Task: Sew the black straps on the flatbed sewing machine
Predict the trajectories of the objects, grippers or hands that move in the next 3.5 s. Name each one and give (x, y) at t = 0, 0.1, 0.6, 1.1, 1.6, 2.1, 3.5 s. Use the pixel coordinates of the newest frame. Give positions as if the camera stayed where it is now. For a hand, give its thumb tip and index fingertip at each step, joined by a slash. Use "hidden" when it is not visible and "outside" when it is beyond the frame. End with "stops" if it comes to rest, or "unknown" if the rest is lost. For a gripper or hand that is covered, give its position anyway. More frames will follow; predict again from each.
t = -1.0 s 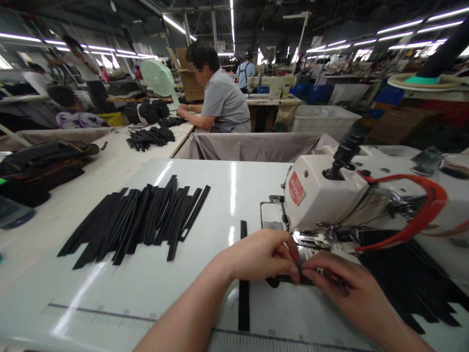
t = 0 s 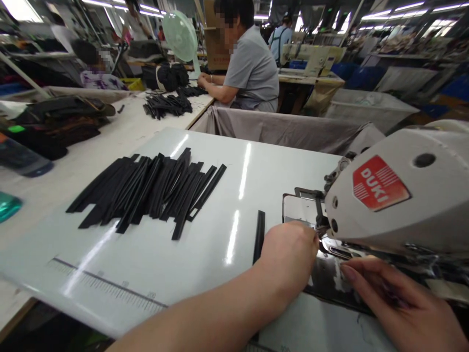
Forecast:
pink thread snips: (388, 294) (387, 293) (387, 292) (387, 293) (381, 288) hidden hidden

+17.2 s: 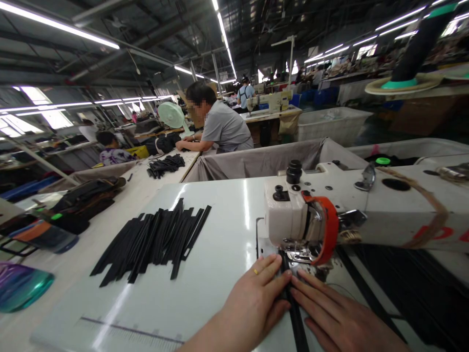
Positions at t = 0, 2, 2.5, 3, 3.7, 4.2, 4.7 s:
pink thread snips: hidden (352, 283) (329, 264) (341, 266) (344, 271) (339, 265) (342, 264)
black strap: (294, 306) (300, 324) (298, 320) stops
left hand: (288, 304)/(293, 273) (295, 296)/(311, 276) (295, 296)/(312, 276) (301, 306)/(307, 278) (299, 297)/(301, 269) (298, 294)/(299, 267) (301, 300)/(301, 270)
right hand: (314, 311)/(291, 292) (352, 290)/(339, 273) (320, 269)/(315, 270) (334, 260)/(335, 270) (333, 253)/(335, 263) (330, 254)/(324, 256) (331, 251)/(325, 256)

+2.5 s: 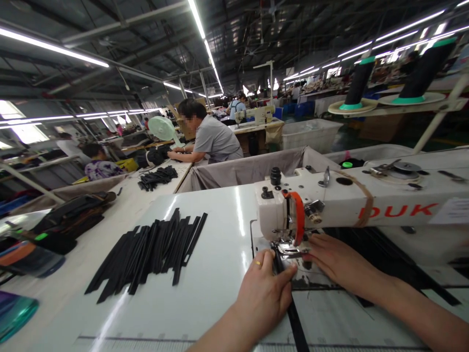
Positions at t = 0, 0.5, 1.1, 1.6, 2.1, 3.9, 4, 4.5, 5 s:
pink thread snips: (311, 251) (320, 251) (321, 253) (318, 250) (321, 249) (439, 251) (427, 252) stops
black strap: (290, 301) (291, 303) (290, 302) (289, 299) (289, 301) (294, 308) (294, 308) (295, 304) (285, 279)
left hand: (287, 283)/(299, 264) (292, 291)/(295, 266) (290, 283)/(290, 260) (289, 281)/(289, 258) (292, 285)/(290, 261) outside (274, 299)/(280, 282) (280, 281)/(283, 269) (275, 269)/(280, 255)
right hand: (305, 257)/(301, 259) (315, 247)/(316, 255) (312, 240)/(314, 247) (311, 242)/(306, 244) (311, 239)/(307, 244) (427, 272)/(399, 245) (371, 304)/(346, 281) (302, 306)/(288, 306) (307, 306)/(292, 309)

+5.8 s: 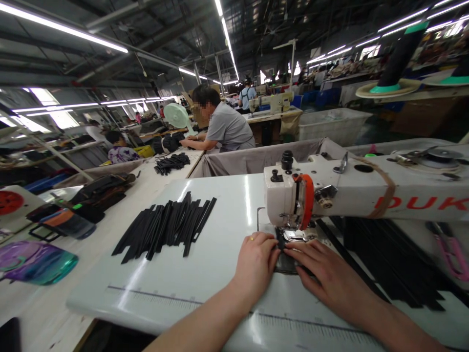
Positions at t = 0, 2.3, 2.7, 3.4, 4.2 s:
black strap: (281, 244) (220, 228) stops
black strap: (350, 258) (293, 268) (287, 268) (288, 269) (289, 260)
left hand: (278, 249)/(282, 247) (276, 235)/(270, 238) (273, 240)/(272, 231) (279, 245)/(287, 242) (279, 244)/(286, 245)

